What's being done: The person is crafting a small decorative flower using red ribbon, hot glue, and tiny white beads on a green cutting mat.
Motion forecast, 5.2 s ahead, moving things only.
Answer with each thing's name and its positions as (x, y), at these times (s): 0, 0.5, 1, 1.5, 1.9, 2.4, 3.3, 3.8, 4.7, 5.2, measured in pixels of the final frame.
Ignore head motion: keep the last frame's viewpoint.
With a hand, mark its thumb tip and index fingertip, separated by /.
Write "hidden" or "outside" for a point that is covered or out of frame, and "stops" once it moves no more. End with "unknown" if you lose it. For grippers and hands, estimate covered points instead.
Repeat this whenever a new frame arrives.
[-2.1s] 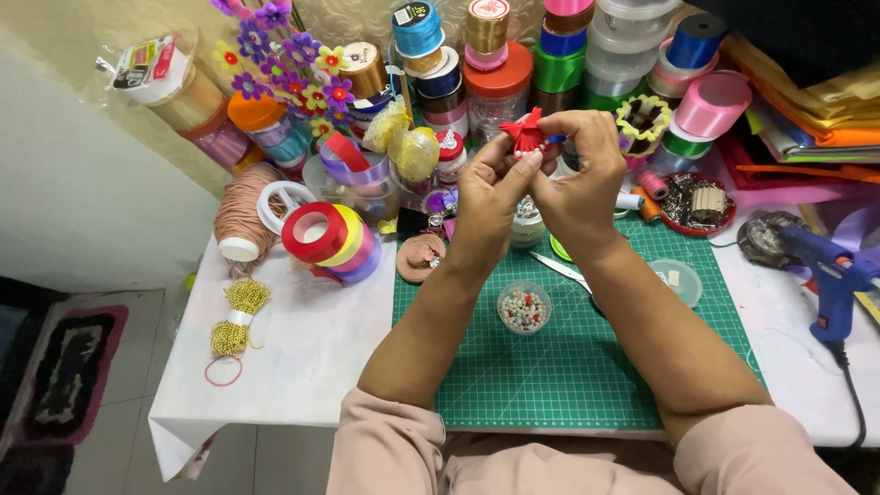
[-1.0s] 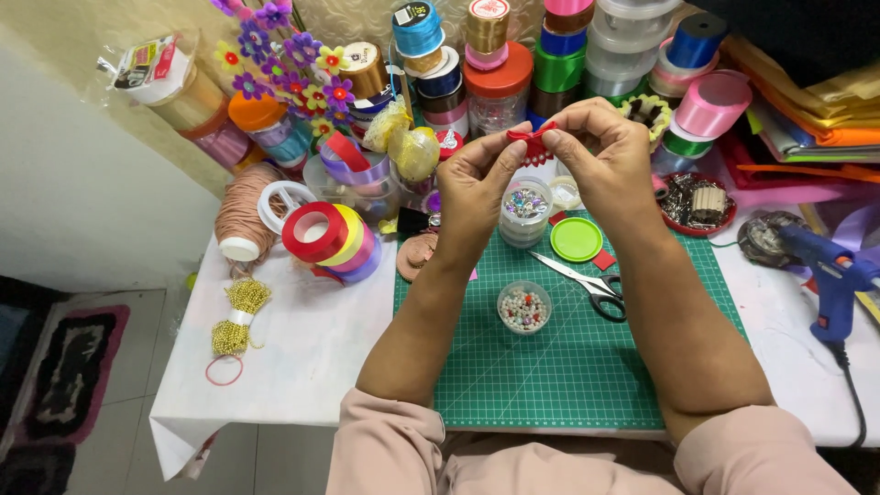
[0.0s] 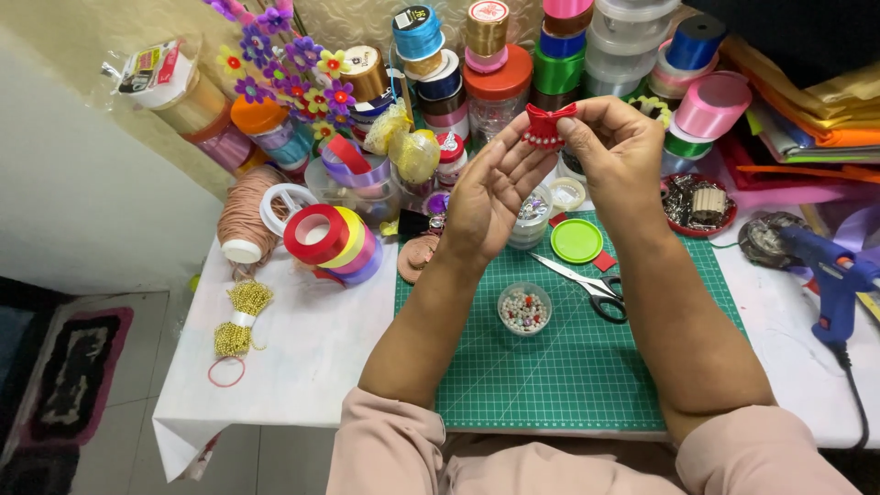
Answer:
red ribbon ornament with white beads: (547, 127) (542, 129) (520, 120) (549, 134) (550, 135) (561, 138) (589, 173) (537, 126) (550, 110) (573, 119)
left hand: (502, 143)/(528, 115) (479, 137)/(530, 124) (458, 130)/(507, 123) (485, 135)/(540, 130) (485, 135)/(541, 130) (481, 140)/(549, 135) (489, 185)/(567, 172) (433, 159)/(515, 141) (448, 133)/(532, 115) (480, 131)/(556, 121)
right hand: (553, 115)/(553, 114) (553, 116)/(553, 108) (582, 105)/(580, 92) (566, 117)/(573, 97) (564, 119)/(572, 99) (590, 112)/(592, 88) (803, 78)/(797, 51) (833, 98)/(821, 62) (646, 94)/(652, 61) (596, 103)/(606, 80)

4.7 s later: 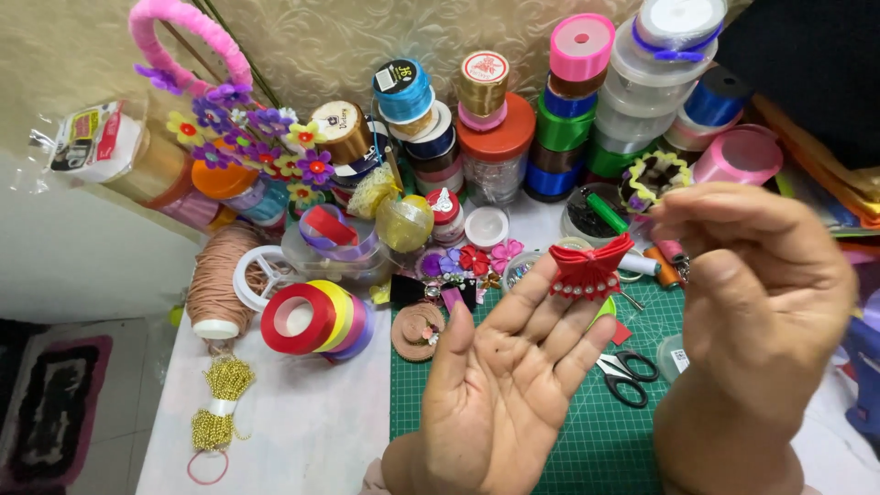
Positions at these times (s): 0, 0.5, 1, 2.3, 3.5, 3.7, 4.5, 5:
red ribbon ornament with white beads: (587, 269) (610, 262) (608, 230) (572, 211) (548, 210) (543, 214) (538, 224) (558, 239)
left hand: (461, 302)/(561, 258) (499, 283)/(587, 253) (551, 237)/(589, 222) (545, 228)/(558, 205) (529, 220)/(530, 202) (533, 219)/(531, 198) (531, 223)/(548, 214) (564, 238)/(562, 226)
right hand: (711, 259)/(712, 202) (638, 240)/(648, 209) (628, 210)/(637, 187) (568, 232)/(574, 233) (560, 235)/(570, 208) (551, 240)/(564, 213) (562, 234)/(564, 222) (577, 223)/(570, 224)

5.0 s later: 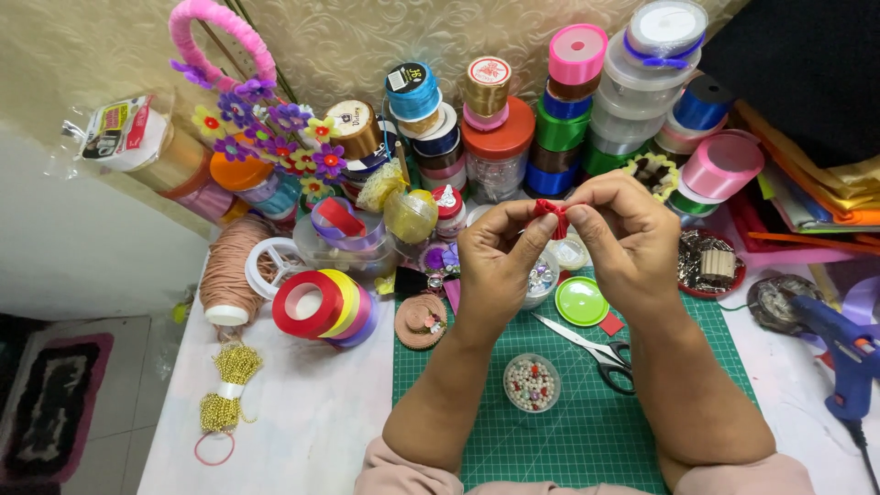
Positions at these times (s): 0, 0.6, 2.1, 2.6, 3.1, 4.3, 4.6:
red ribbon ornament with white beads: (551, 217) (548, 217) (569, 234) (544, 215) (528, 192) stops
left hand: (556, 215)/(555, 205) (560, 223)/(558, 215) (573, 246)/(566, 230) (549, 232)/(548, 211) (521, 208)/(535, 189) stops
right hand: (569, 202)/(562, 204) (566, 209)/(564, 211) (600, 210)/(592, 194) (705, 259)/(693, 255) (694, 254)/(697, 252) (699, 256)/(702, 249) (691, 267)/(697, 268)

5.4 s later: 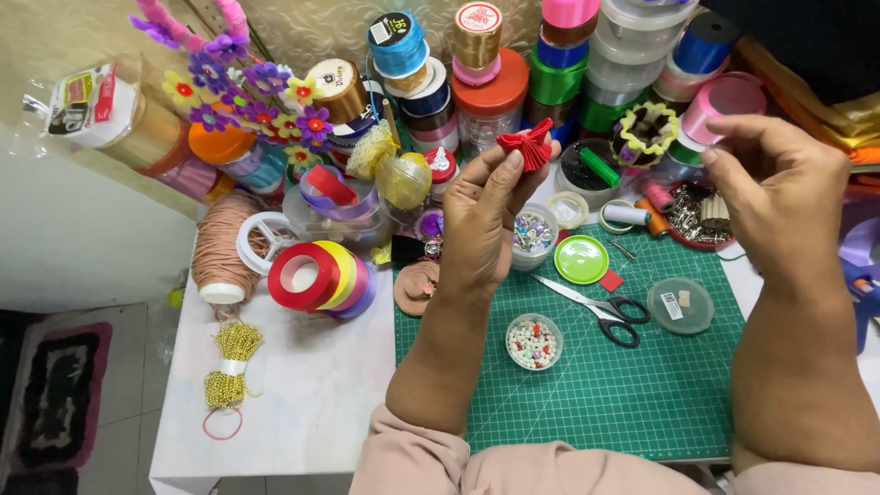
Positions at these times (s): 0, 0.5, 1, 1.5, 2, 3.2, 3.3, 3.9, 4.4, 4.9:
red ribbon ornament with white beads: (528, 146) (569, 161) (579, 172) (577, 173) (574, 174) (579, 181) (578, 180) (577, 180) (577, 181) (591, 192)
small metal brooch pin: hidden (586, 165) (583, 168) (575, 168) (578, 172) (582, 185) (580, 185) (584, 190) (585, 185) hidden
left hand: (521, 159)/(531, 136) (560, 172)/(567, 152) (564, 175)/(576, 159) (565, 174)/(573, 160) (572, 175)/(575, 163) (583, 190)/(580, 173) (582, 190)/(580, 174) (575, 194)/(579, 174) (576, 199)/(571, 178) (596, 202)/(598, 181)
right hand: (704, 153)/(707, 133) (591, 167)/(605, 166) (587, 163)/(601, 165) (593, 160)/(585, 163) (588, 166)/(583, 171) (596, 172)/(595, 179) (596, 172)/(593, 184) (595, 191)/(618, 171) (590, 204)/(588, 196) (606, 201)/(620, 175)

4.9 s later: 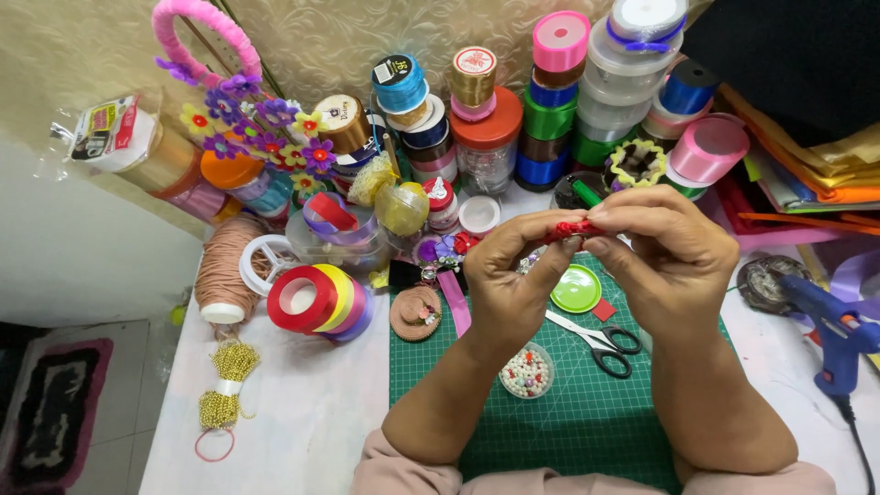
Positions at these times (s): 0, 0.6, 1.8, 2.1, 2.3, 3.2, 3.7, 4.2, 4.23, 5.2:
red ribbon ornament with white beads: (572, 230) (580, 226) (571, 238) (570, 236) (573, 233) (561, 213) (555, 216) (557, 208) (558, 208) (518, 218)
left hand: (575, 240)/(578, 220) (576, 238)/(578, 218) (568, 234)/(547, 189) (567, 228)/(542, 181) (568, 225)/(544, 179) (546, 211)/(519, 172) (544, 210)/(517, 170) (545, 210)/(515, 166) (548, 211)/(517, 166) (519, 215)/(490, 161)
right hand: (587, 239)/(600, 215) (584, 236)/(604, 215) (583, 229)/(582, 217) (586, 233)/(586, 209) (590, 235)/(586, 212) (709, 221)/(697, 226) (576, 238)/(571, 182) (556, 216)/(559, 195) (555, 215)/(558, 196) (536, 230)/(537, 201)

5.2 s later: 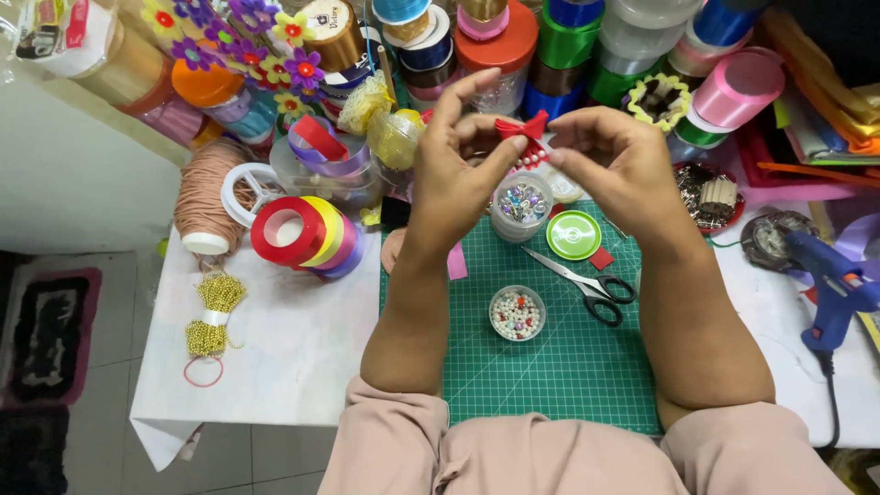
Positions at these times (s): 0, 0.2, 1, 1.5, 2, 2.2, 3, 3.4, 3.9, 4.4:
red ribbon ornament with white beads: (528, 140) (493, 154) (359, 278) (375, 281) (485, 155) (498, 141) (493, 160) (521, 218) stops
clear jar of rhinestones: (521, 205) (520, 207) (530, 125) (522, 128) stops
lime green round lid: (573, 234) (573, 234) (573, 234) (573, 234) (560, 232) (561, 234) (528, 108) stops
left hand: (527, 141)/(499, 75) (494, 147)/(464, 86) (345, 291)/(276, 216) (364, 298)/(298, 222) (485, 158)/(458, 100) (499, 143)/(482, 101) (496, 156)/(490, 149) (523, 216)/(522, 200) (511, 121)/(502, 109) (516, 111)/(513, 109)
right hand: (544, 162)/(548, 129) (519, 227)/(510, 154) (523, 140)/(544, 80) (512, 150)/(537, 90) (562, 251)/(578, 215) (566, 250)/(577, 212) (521, 138)/(529, 114) (521, 145)/(528, 126) (530, 148)/(529, 122) (531, 146)/(531, 124)

